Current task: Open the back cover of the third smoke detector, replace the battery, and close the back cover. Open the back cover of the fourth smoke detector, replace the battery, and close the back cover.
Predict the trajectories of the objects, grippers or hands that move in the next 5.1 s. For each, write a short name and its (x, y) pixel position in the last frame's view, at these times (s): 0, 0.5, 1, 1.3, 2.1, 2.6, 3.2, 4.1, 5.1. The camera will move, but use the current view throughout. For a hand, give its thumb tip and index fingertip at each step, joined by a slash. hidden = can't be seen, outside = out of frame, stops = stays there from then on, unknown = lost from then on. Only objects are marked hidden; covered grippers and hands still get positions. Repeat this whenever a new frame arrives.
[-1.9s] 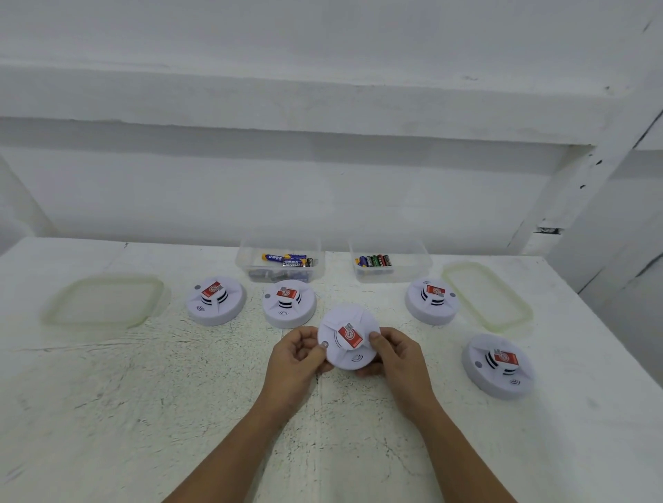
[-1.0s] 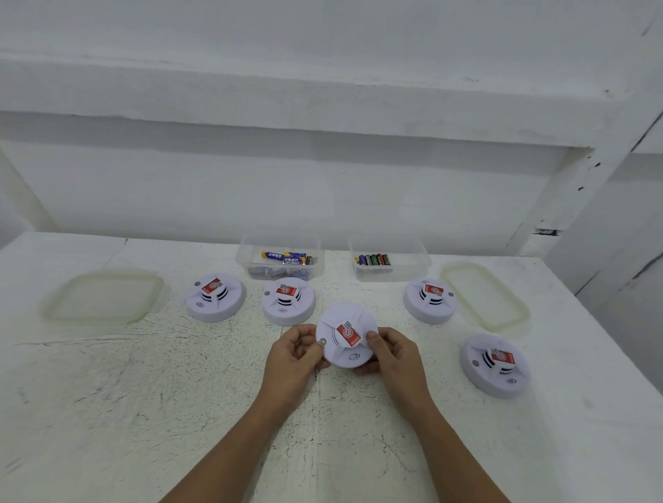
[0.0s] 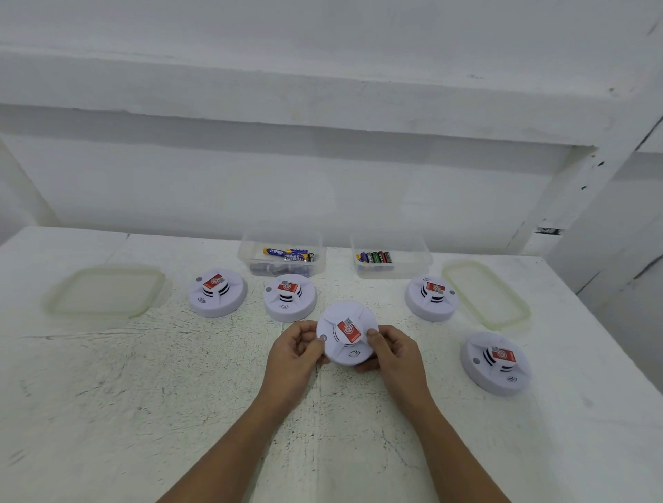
white round smoke detector: (347, 333) (348, 333) (348, 332) (348, 333) (347, 333) (348, 328) (368, 292) (362, 297) (362, 297)
left hand: (322, 340)/(328, 329) (323, 341)/(328, 330) (322, 339)/(328, 330) (322, 339)/(328, 329) (322, 341)/(327, 330) (323, 330)/(325, 308) (345, 297)/(347, 287) (288, 315)/(278, 322) (282, 315)/(264, 290)
right hand: (370, 331)/(360, 335) (370, 331)/(361, 335) (371, 331)/(361, 335) (370, 331)/(360, 335) (370, 331)/(360, 333) (369, 331)/(362, 321) (386, 293)/(375, 300) (329, 319)/(328, 318) (309, 306)/(319, 295)

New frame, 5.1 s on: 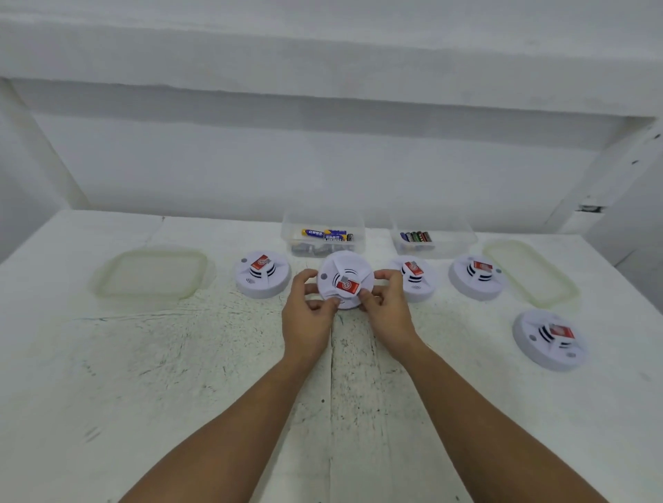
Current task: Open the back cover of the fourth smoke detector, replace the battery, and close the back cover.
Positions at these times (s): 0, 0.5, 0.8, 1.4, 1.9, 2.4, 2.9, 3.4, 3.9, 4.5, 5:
white round smoke detector: (345, 279) (353, 290) (369, 309) (387, 320) stops
white back cover plate: hidden hidden hidden (394, 313) (392, 314) (388, 312) (390, 312) (394, 314) (414, 295) (461, 321) (463, 318)
left hand: (338, 295)/(318, 270) (334, 306)/(329, 278) (365, 311)/(351, 294) (381, 330)/(370, 296) (393, 360)/(371, 287) (393, 357)/(376, 290) (392, 358)/(377, 288) (393, 356)/(374, 293) stops
right hand: (361, 286)/(371, 275) (366, 299)/(371, 282) (393, 319)/(389, 303) (404, 350)/(403, 328) (395, 331)/(391, 322) (392, 325)/(374, 298) (395, 326)/(386, 323) (395, 327)/(385, 320) (409, 315)/(414, 308) (459, 328)/(451, 305) (425, 306)/(420, 298)

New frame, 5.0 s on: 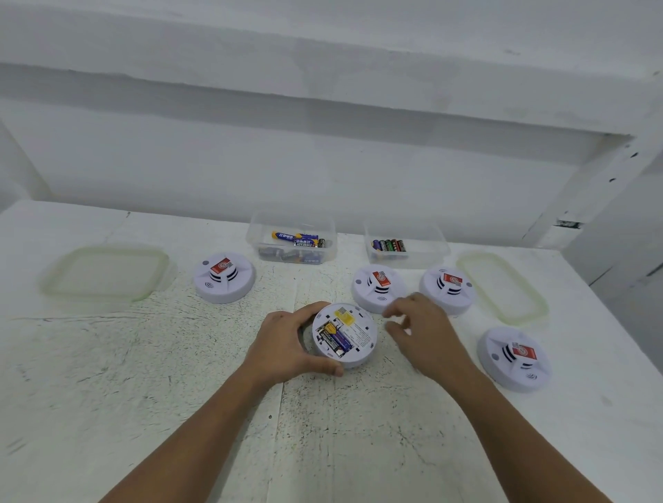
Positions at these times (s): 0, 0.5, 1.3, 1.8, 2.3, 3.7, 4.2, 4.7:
blue and yellow battery: (338, 336) (330, 331) (378, 249) (416, 248) (413, 247) (407, 246) stops
right hand: (386, 319)/(382, 311) (334, 322)/(329, 323) (373, 244)/(381, 237) (413, 246)/(417, 236) (414, 237)/(413, 235) (358, 346)/(339, 342) (368, 361)/(346, 347) (346, 334)/(340, 339)

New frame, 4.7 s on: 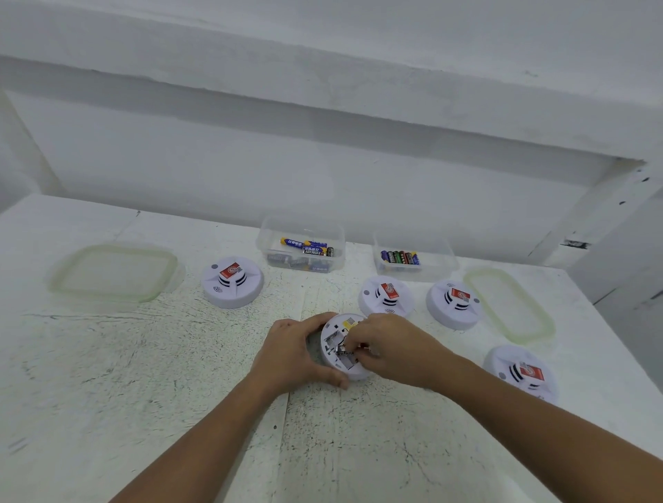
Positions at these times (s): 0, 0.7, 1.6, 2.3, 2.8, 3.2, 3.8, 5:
white round smoke detector: (350, 345) (354, 342) (354, 339) (324, 341) (268, 332) (262, 328) (259, 324) (269, 329)
black battery: (346, 352) (428, 245) (426, 259) (420, 259) stops
blue and yellow battery: (292, 243) (292, 243) (292, 243) (292, 243) (292, 243) (292, 243) hidden (265, 337)
left hand: (355, 388)/(344, 312) (355, 389)/(347, 315) (359, 384)/(350, 309) (326, 381)/(324, 320) (270, 371)/(270, 305) (269, 366)/(266, 303) (269, 362)/(264, 295) (265, 373)/(264, 308)
right hand: (356, 347)/(349, 351) (435, 247)/(433, 242) (434, 251)/(432, 248) (339, 321)/(335, 313) (282, 301)/(281, 301) (284, 239)/(280, 242) (280, 247)/(286, 250) (263, 346)/(258, 333)

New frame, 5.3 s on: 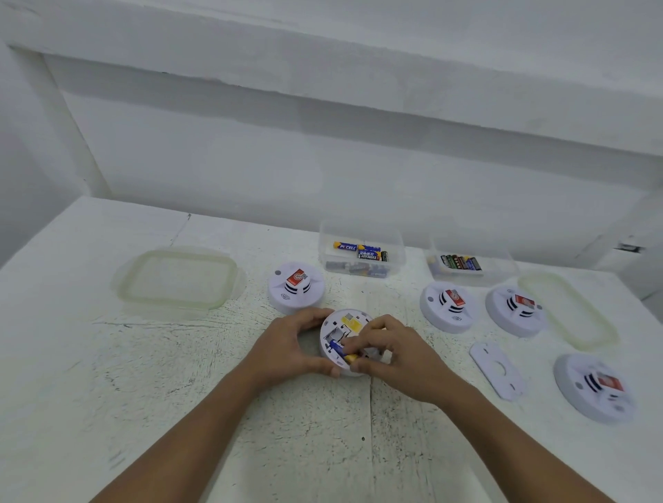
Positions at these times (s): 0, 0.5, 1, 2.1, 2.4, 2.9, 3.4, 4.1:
blue and yellow battery: (345, 246) (345, 246) (345, 246) (345, 246) (346, 242) (348, 235) (346, 331) (348, 346)
right hand: (350, 363)/(341, 347) (351, 359)/(338, 343) (350, 360)/(339, 350) (367, 237)/(348, 237) (347, 246)/(334, 245) (348, 232)/(346, 223) (342, 328)/(337, 314) (342, 328)/(334, 324)

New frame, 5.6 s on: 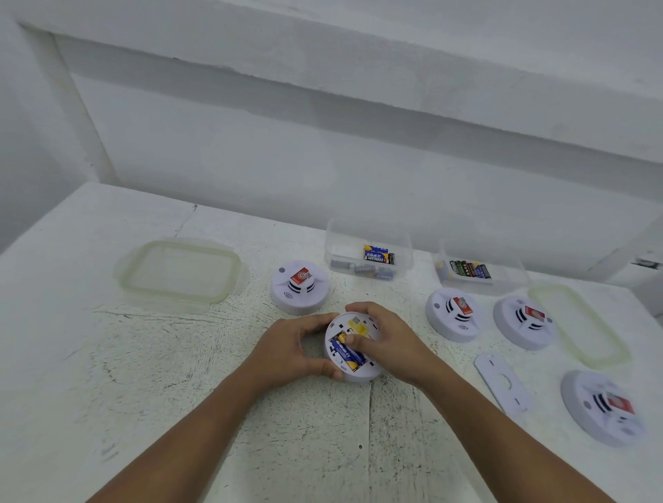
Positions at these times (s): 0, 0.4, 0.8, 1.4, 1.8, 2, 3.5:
white round smoke detector: (355, 346) (387, 365) (440, 379) (450, 378) (448, 379) stops
white back cover plate: (504, 383) (504, 383) (504, 383) (523, 384) (505, 375) (477, 375) (455, 378)
blue and yellow battery: (351, 348) (389, 360) (389, 360) (389, 360) (389, 360) hidden hidden
left hand: (348, 375)/(345, 317) (397, 408)/(382, 324) (457, 425)/(427, 336) (459, 426)/(427, 339) unknown
right hand: (343, 336)/(343, 307) (381, 351)/(382, 320) (485, 360)/(486, 360) (505, 392)/(517, 393) (485, 386)/(489, 378) (464, 387)/(460, 375) (444, 392)/(423, 368)

